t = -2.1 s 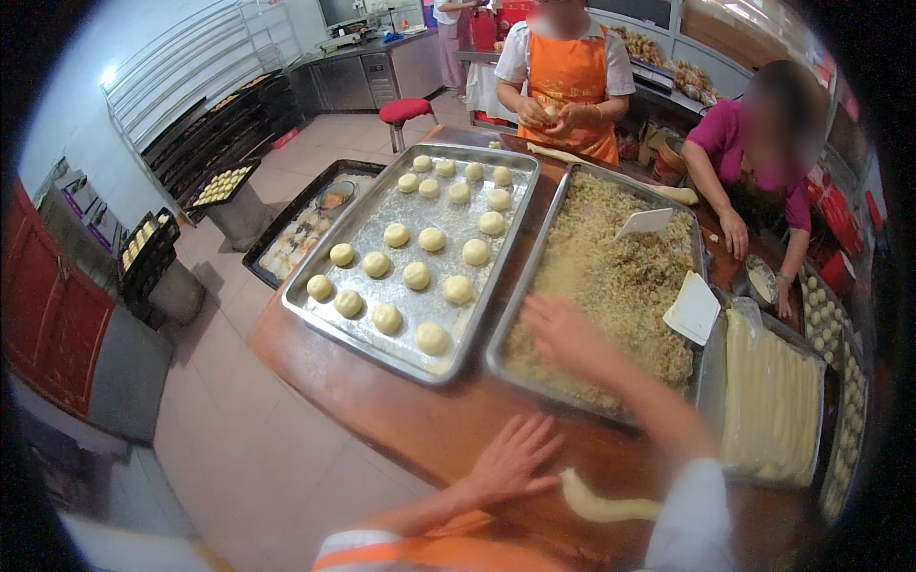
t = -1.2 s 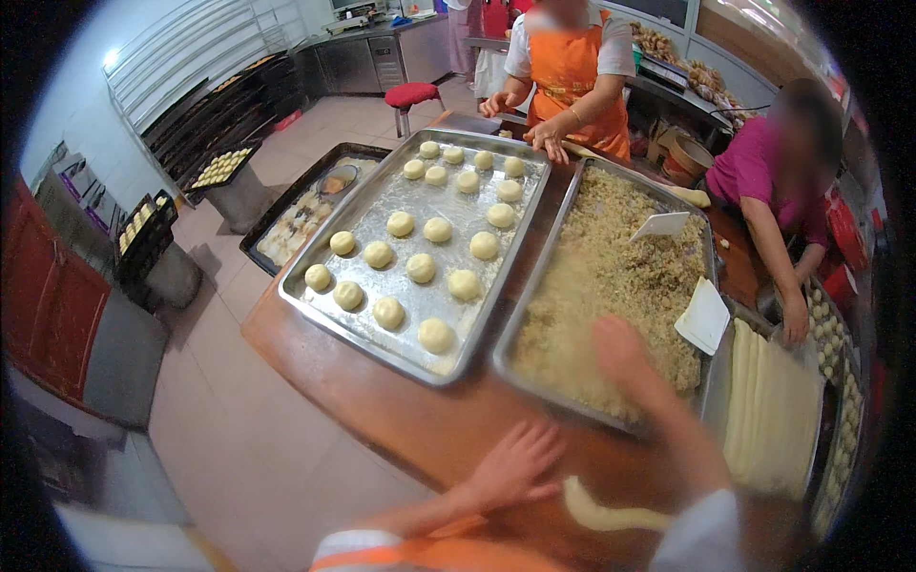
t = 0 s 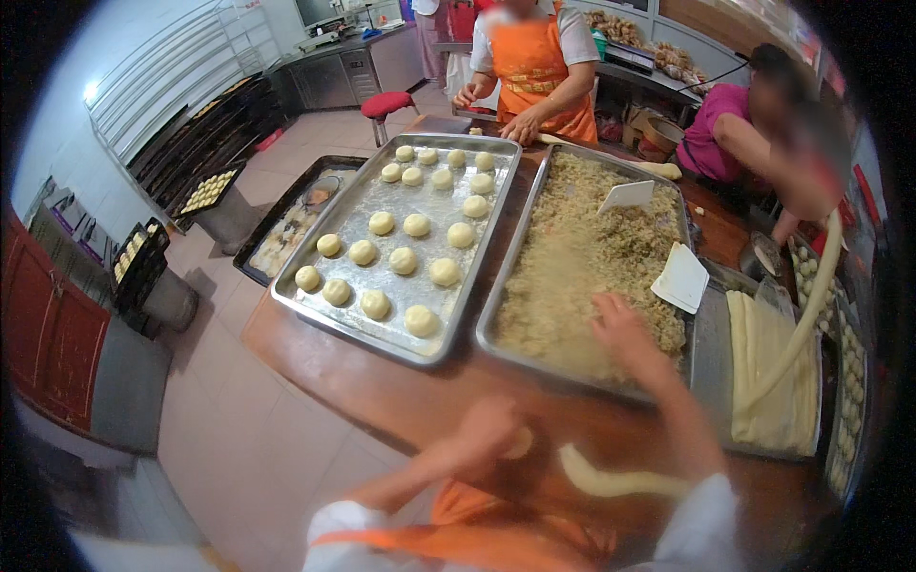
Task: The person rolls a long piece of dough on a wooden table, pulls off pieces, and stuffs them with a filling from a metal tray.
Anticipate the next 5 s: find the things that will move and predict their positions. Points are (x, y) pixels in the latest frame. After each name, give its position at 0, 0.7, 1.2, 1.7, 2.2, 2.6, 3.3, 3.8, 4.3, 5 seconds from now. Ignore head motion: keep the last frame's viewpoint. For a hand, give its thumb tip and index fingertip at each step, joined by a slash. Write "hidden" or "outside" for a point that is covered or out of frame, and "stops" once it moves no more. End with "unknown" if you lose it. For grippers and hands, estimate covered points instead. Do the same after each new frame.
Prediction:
round dough piece (stuffed bun): (517, 440) (554, 377) (569, 301) (598, 313) (605, 310) (599, 313) (597, 298) (611, 295) (612, 317) (625, 360)
left hand: (511, 437)/(518, 418) (548, 377)/(569, 358) (555, 282)/(569, 270) (592, 298)/(598, 286) (591, 283)/(612, 281) (590, 292)/(600, 296) (602, 305)/(601, 283) (619, 310)/(617, 278) (608, 299)/(619, 300) (619, 347)/(636, 343)
right hand: (595, 322)/(597, 303) (613, 275)/(614, 289) (619, 295)/(615, 273) (617, 325)/(611, 296) (614, 331)/(615, 305) (607, 340)/(606, 318) (628, 310)/(621, 303) (631, 287)/(623, 269) (603, 321)/(607, 292) (599, 383)/(622, 324)

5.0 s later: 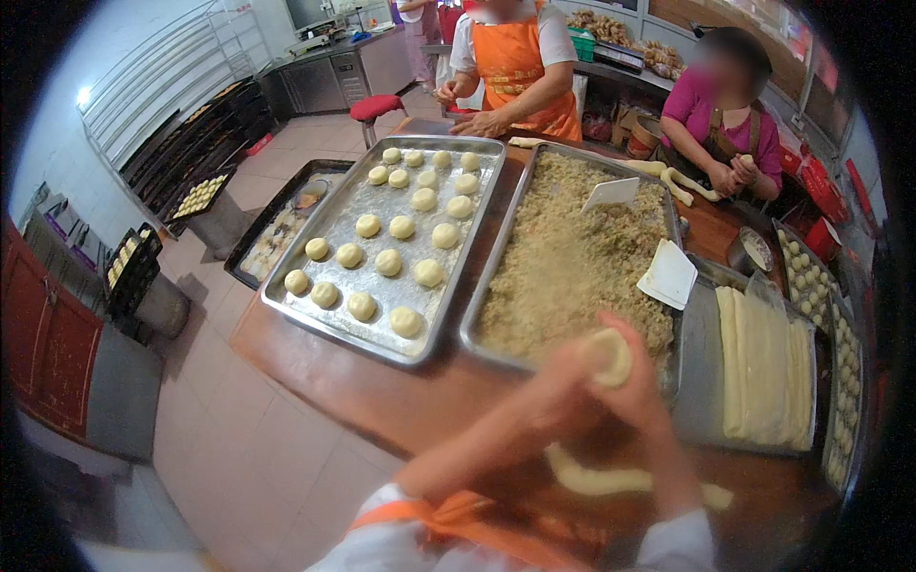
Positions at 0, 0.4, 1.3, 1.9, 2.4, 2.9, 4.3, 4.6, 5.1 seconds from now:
round dough piece (stuffed bun): (608, 357) (595, 411) (589, 395) (592, 400) (590, 409) (592, 409) (587, 427) (580, 421) (572, 433)
left hand: (601, 344)/(619, 340) (594, 389)/(609, 365) (573, 386)/(583, 369) (570, 403)/(584, 386) (579, 418)/(585, 396) (586, 421)/(587, 394) (579, 434)/(578, 399) (574, 438)/(575, 408) (569, 440)/(570, 407)
right hand: (582, 381)/(605, 321) (576, 410)/(568, 365) (568, 396)/(574, 377) (578, 393)/(586, 364) (581, 403)/(576, 368) (606, 394)/(580, 375) (594, 407)/(563, 401) (593, 402)/(560, 406) (577, 416)/(560, 397)

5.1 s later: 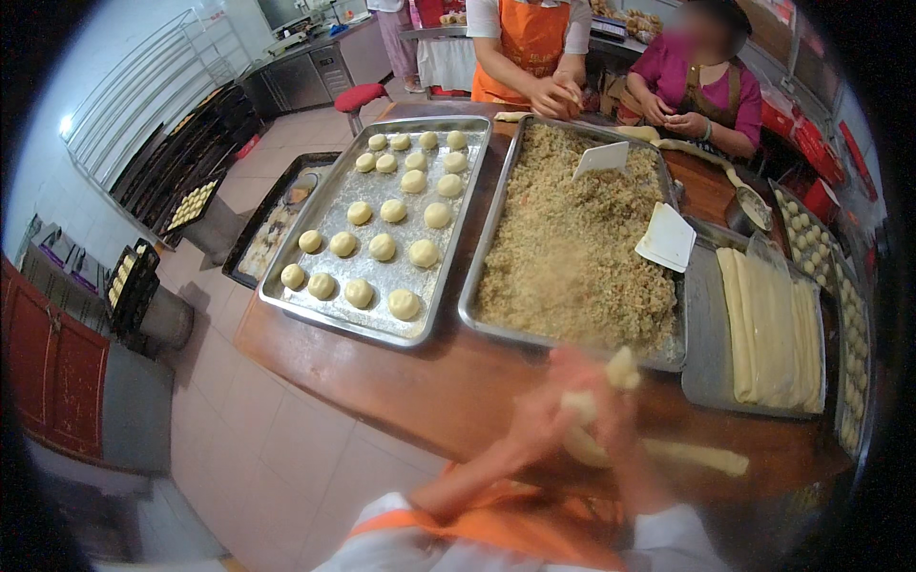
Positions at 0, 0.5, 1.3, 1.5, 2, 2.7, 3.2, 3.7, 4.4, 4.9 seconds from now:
round dough piece (stuffed bun): (581, 405) (580, 403) (566, 395) (563, 381) (570, 397) (570, 413) (569, 406) (548, 392) (552, 385) (543, 390)
left hand: (579, 412)/(578, 378) (574, 405)/(575, 374) (565, 403)/(569, 380) (557, 389)/(564, 366) (571, 407)/(572, 383) (575, 419)/(572, 390) (572, 416)/(571, 386) (566, 414)/(549, 373) (544, 379)/(556, 363) (528, 369)/(543, 362)
right hand: (584, 386)/(565, 368) (594, 374)/(564, 382) (569, 387)/(549, 367) (564, 387)/(558, 346) (581, 379)/(550, 382) (583, 394)/(555, 362) (588, 377)/(559, 346) (560, 400)/(565, 345) (576, 397)/(582, 376) (576, 404)/(577, 385)

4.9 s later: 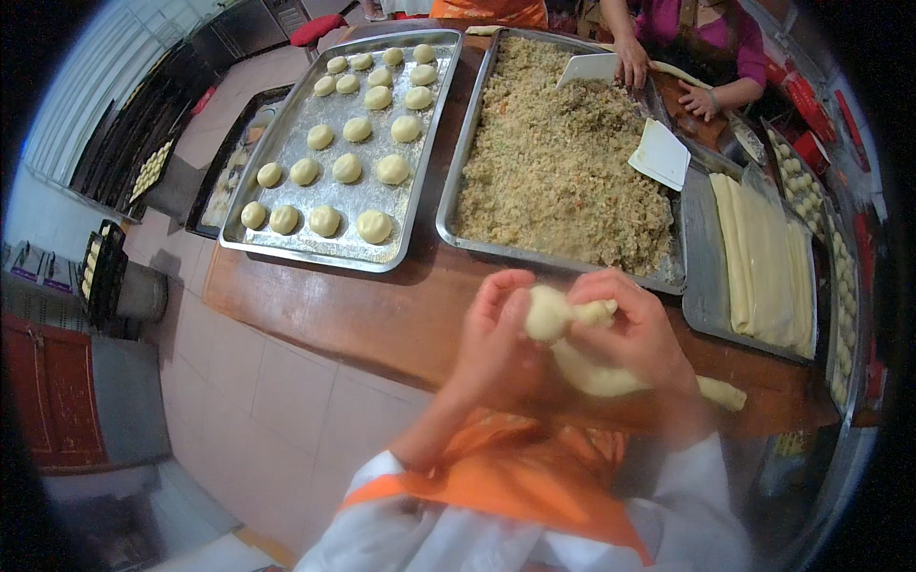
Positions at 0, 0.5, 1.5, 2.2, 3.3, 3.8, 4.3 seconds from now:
round dough piece (stuffed bun): (545, 313) (547, 308) hidden (286, 141) stops
long dough rope: (627, 382) (627, 382) (627, 382) (627, 382) (627, 382) (681, 404) (672, 383)
left hand: (521, 289)/(536, 280) (559, 322)/(547, 284) (475, 334)/(460, 288) (341, 163)/(318, 150) (547, 327)/(562, 292) (570, 372)/(580, 357) (525, 336)/(522, 320)
right hand: (580, 329)/(581, 306) (579, 331)/(578, 324) (590, 319)/(606, 308) (593, 304)/(597, 287) (560, 319)/(549, 276) (574, 377)/(560, 303) (576, 354)/(583, 307)

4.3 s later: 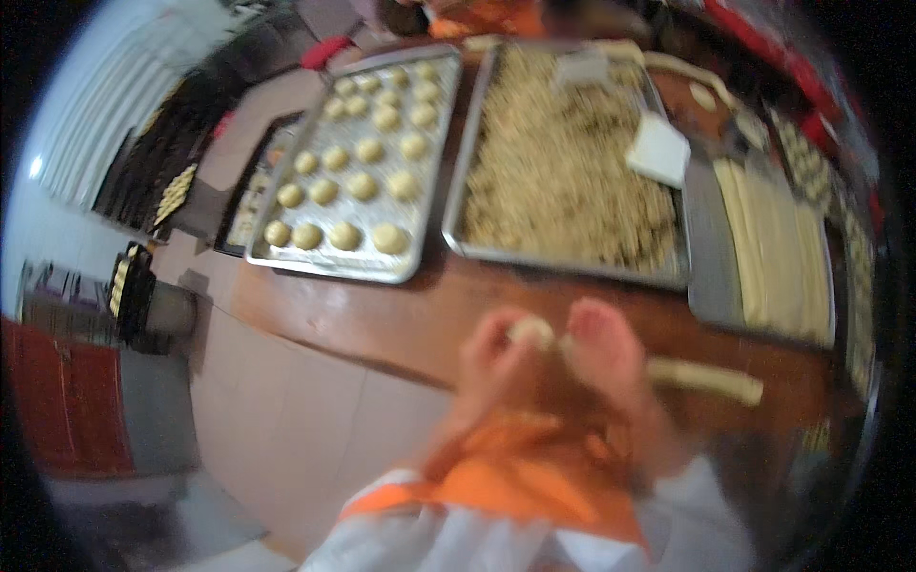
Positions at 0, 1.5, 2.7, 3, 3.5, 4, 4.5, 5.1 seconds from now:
long dough rope: (670, 372) (688, 375) (653, 383) stops
round dough piece (wrapper): (531, 333) hidden hidden hidden hidden hidden hidden (493, 329)
left hand: (530, 332)/(527, 317) (612, 355)/(621, 331) (523, 334)/(514, 289) (524, 333)/(514, 291) (523, 334)/(511, 299) (524, 336)/(512, 295) (496, 335)/(498, 299) (489, 330)/(514, 314)
right hand: (580, 348)/(587, 304) (605, 381)/(597, 375) (472, 201)/(482, 186) (494, 241)/(490, 232) (559, 191)/(556, 187) (549, 159)/(556, 160) (549, 183)/(551, 168) (573, 189)/(572, 181)

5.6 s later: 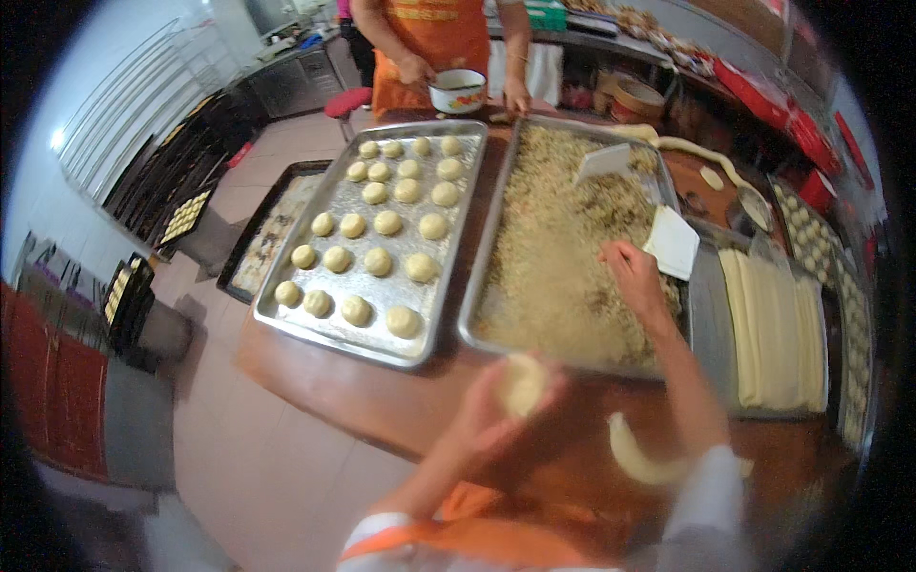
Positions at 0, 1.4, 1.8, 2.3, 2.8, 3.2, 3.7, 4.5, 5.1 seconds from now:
round dough piece (wrapper): (522, 386) (568, 290) (553, 293) (558, 294) (574, 298) (529, 276) (541, 306) (594, 416) (613, 393)
left hand: (507, 368)/(537, 352) (555, 269)/(557, 246) (540, 271)/(552, 270) (541, 269)/(557, 268) (552, 287)/(555, 268) (506, 263)/(520, 250) (527, 287)/(543, 285) (591, 391)/(597, 377) (578, 385)/(594, 373)
right hand: (604, 246)/(607, 254) (580, 303)/(576, 277) (570, 309)/(565, 288) (576, 318)/(567, 304) (581, 319)/(578, 297) (580, 270)/(585, 247) (529, 320)/(537, 269) (580, 417)/(562, 365) (593, 402)/(591, 374)

